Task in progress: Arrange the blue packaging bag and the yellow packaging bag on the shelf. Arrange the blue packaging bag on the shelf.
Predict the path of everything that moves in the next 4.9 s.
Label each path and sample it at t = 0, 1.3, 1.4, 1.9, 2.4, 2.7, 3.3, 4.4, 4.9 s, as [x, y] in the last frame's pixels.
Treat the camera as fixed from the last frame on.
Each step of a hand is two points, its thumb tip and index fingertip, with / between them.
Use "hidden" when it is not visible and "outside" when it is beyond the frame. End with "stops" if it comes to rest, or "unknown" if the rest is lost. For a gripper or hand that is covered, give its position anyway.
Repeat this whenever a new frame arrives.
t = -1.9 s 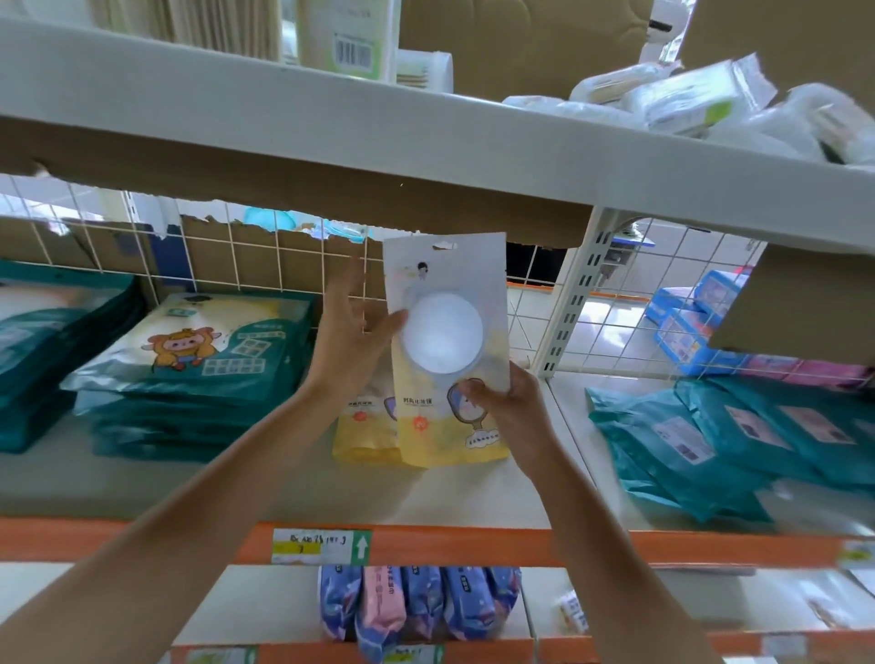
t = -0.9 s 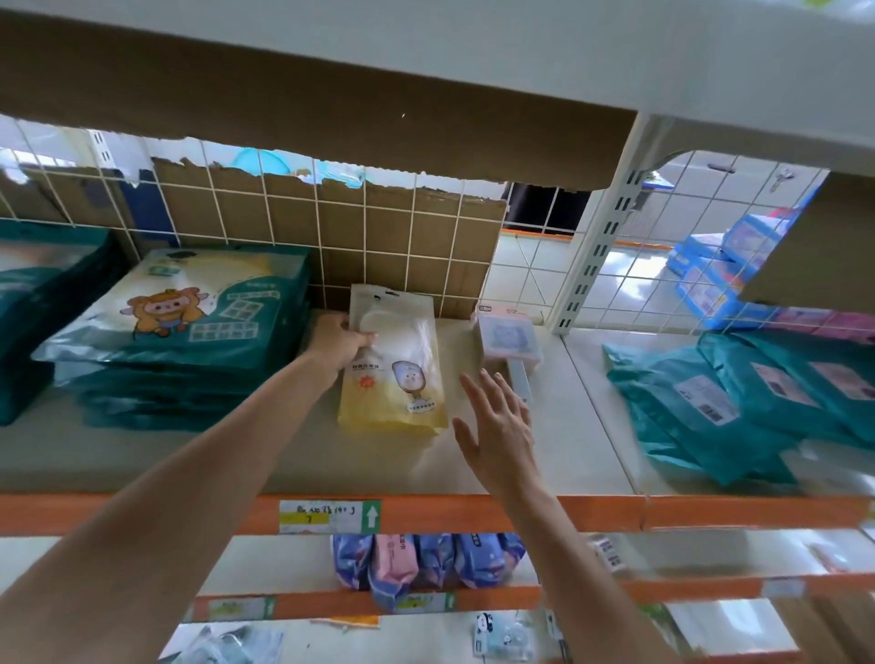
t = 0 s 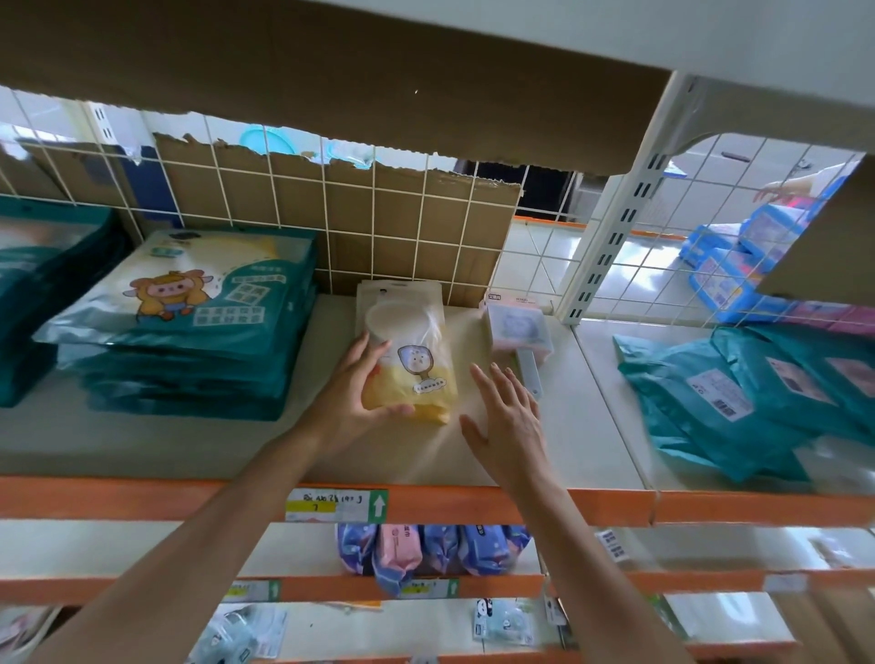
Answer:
teal bag with cartoon front and pink label: [793, 381] [793, 381] [793, 381] [793, 381] [793, 381] [793, 381] [793, 381] [748, 393] [774, 393]
teal bag with cartoon front and pink label: [848, 376] [848, 376] [848, 376] [848, 376] [848, 376] [848, 376] [848, 376] [868, 387] outside
left hand: [423, 408]/[392, 336] [438, 417]/[447, 350] [460, 423]/[471, 353] [657, 476]/[657, 409] [809, 494]/[802, 429] [860, 446]/[853, 386] [845, 388]/[826, 339] [791, 387]/[753, 336] [786, 348]/[772, 343]
right hand: [462, 413]/[475, 362] [493, 418]/[510, 370] [515, 424]/[531, 371] [714, 487]/[731, 428] [872, 526]/outside outside outside outside outside

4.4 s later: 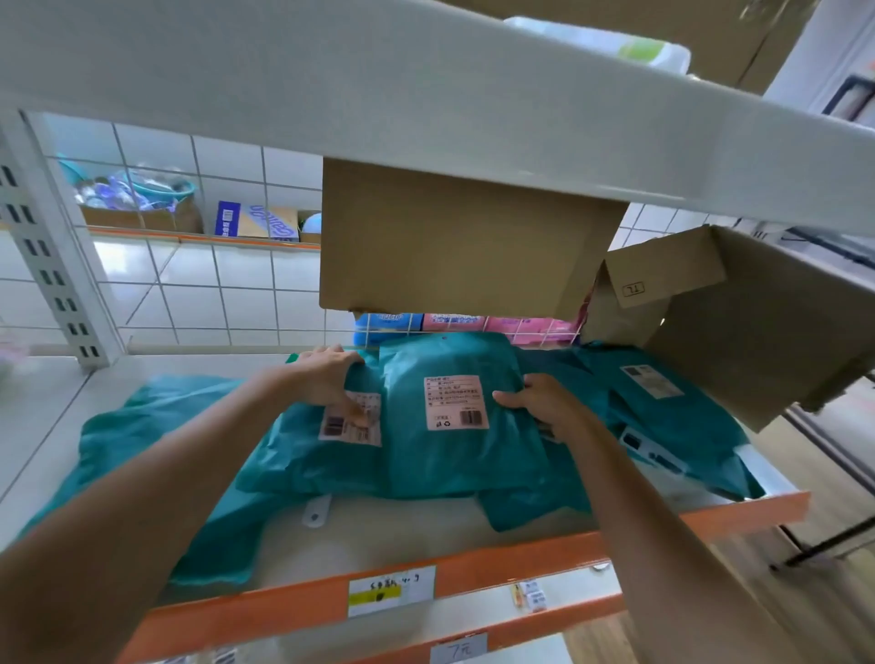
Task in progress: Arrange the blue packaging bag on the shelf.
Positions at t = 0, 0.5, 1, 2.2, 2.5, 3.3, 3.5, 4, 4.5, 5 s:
teal bag with cartoon front and pink label: [335, 431] [344, 430] [293, 382] outside outside hidden hidden outside outside outside
teal bag with cartoon front and pink label: [455, 411] [483, 404] [467, 399] outside outside outside outside outside outside hidden
left hand: [368, 420]/[362, 359] [352, 374]/[343, 368] [303, 316]/[296, 320] outside unknown
right hand: [490, 398]/[497, 400] [518, 369]/[524, 378] [501, 354]/[509, 360] outside outside unknown

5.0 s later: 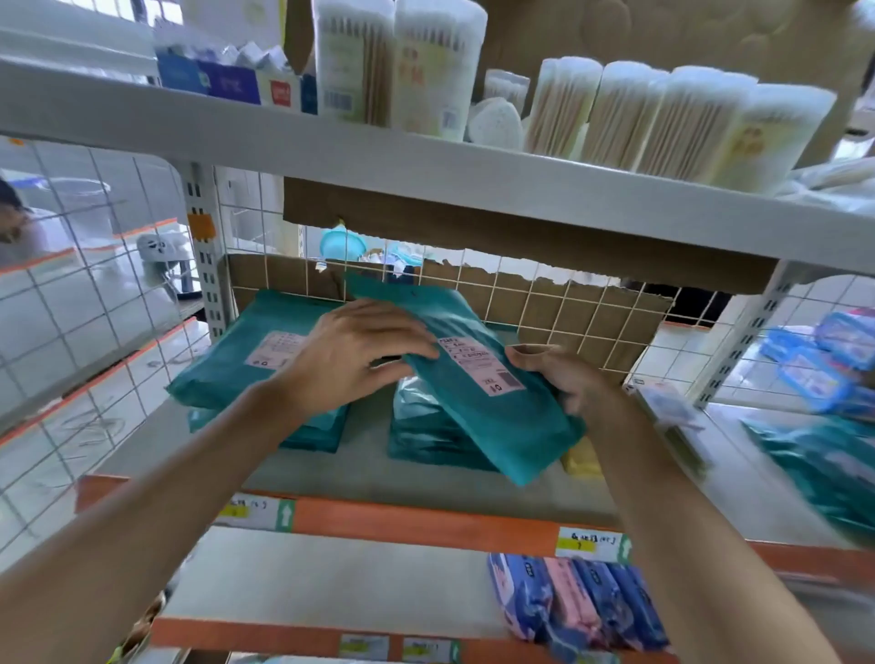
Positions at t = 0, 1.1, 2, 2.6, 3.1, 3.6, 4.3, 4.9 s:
teal bag with cartoon front and pink label: [260, 356] [260, 356] [260, 356] [260, 356] [260, 356] [260, 356] [294, 362] [310, 309]
teal bag with cartoon front and pink label: [479, 376] [537, 340] [478, 346] [470, 360] stops
left hand: [430, 366]/[440, 347] [470, 299]/[450, 234] [425, 335]/[417, 316] [429, 337]/[415, 328] [432, 342]/[418, 313] [394, 380]/[392, 335] [294, 426]/[312, 365] [246, 296]/[265, 273]
right hand: [497, 356]/[495, 360] [554, 370]/[571, 349] [541, 389]/[544, 373] [528, 407]/[535, 381] [530, 397]/[534, 374] [493, 400]/[500, 353] [374, 392]/[386, 345] [341, 374]/[372, 315]

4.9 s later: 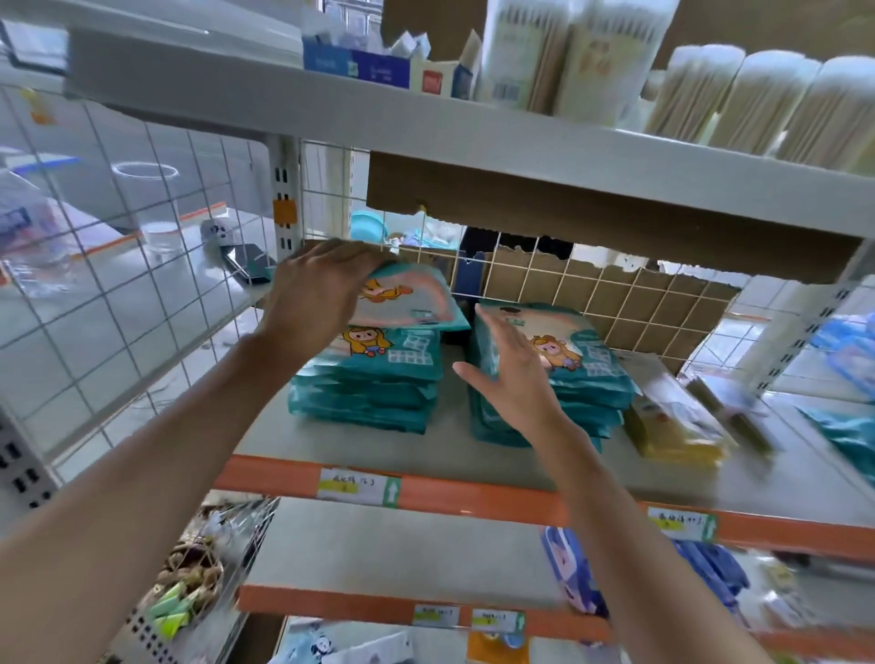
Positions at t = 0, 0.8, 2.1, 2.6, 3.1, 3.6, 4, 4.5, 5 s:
teal bag with cartoon front and pink label: [396, 294] [422, 294] [448, 317] [400, 316] [378, 325] [375, 327] stops
left hand: [370, 282]/[389, 259] [329, 259]/[348, 262] [350, 367]/[357, 362] [323, 430]/[312, 421] [318, 431]/[315, 418] [317, 432]/[312, 415] stops
right hand: [452, 358]/[476, 301] [478, 353]/[486, 338] [497, 363]/[494, 346] [450, 343]/[445, 335] [419, 334]/[416, 335] [427, 330]/[446, 324] [365, 371]/[380, 330] [363, 358]/[379, 324] [380, 366]/[394, 324]

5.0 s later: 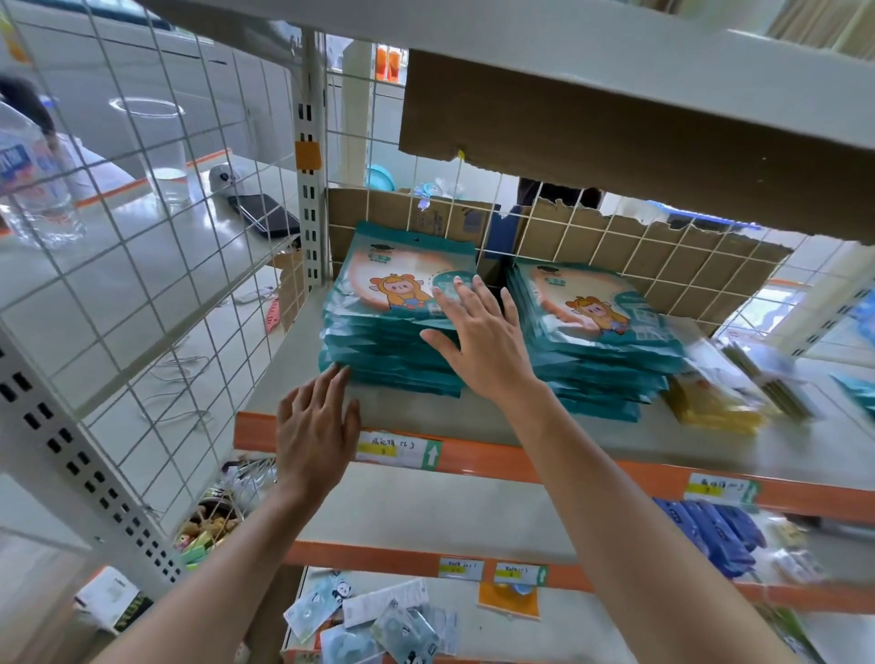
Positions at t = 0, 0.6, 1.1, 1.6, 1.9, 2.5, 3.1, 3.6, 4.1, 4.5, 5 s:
left hand: [353, 395]/[342, 375] [457, 440]/[436, 404] [703, 507]/[671, 451] [837, 482]/[812, 441] outside outside outside outside outside outside outside
right hand: [423, 326]/[435, 282] [551, 422]/[548, 368] [790, 538]/[789, 475] outside outside outside outside outside outside outside outside

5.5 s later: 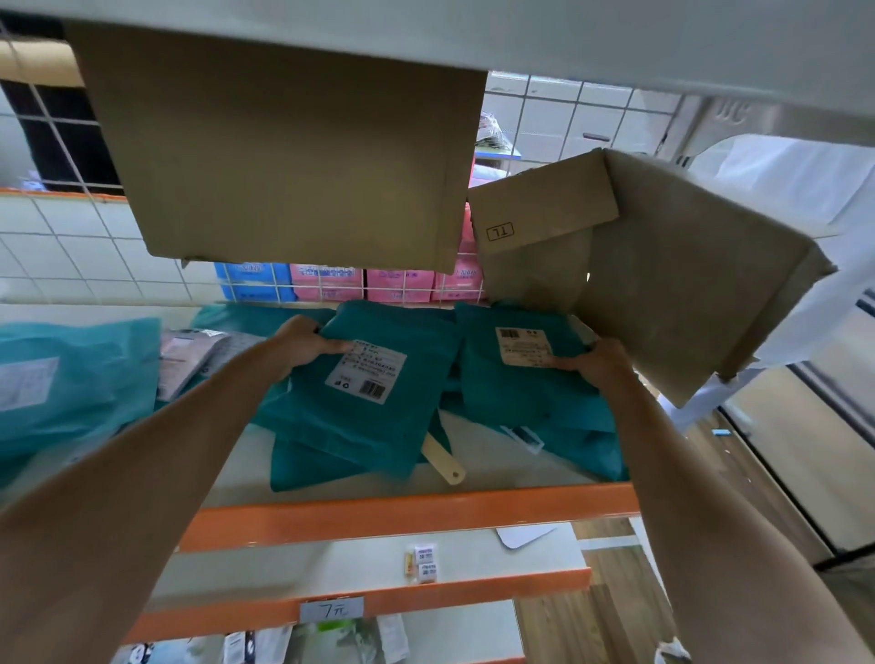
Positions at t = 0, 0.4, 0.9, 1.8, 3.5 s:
teal bag with white label: [365, 379] [337, 356] [250, 316] outside hidden
teal bag with cream label: [530, 360] [518, 360] [503, 348] outside outside
left hand: [351, 349]/[343, 351] [308, 301]/[308, 298] [224, 254]/[210, 251] outside unknown
right hand: [541, 361]/[576, 360] [548, 347]/[551, 333] [529, 301]/[531, 283] [2, 342]/outside outside

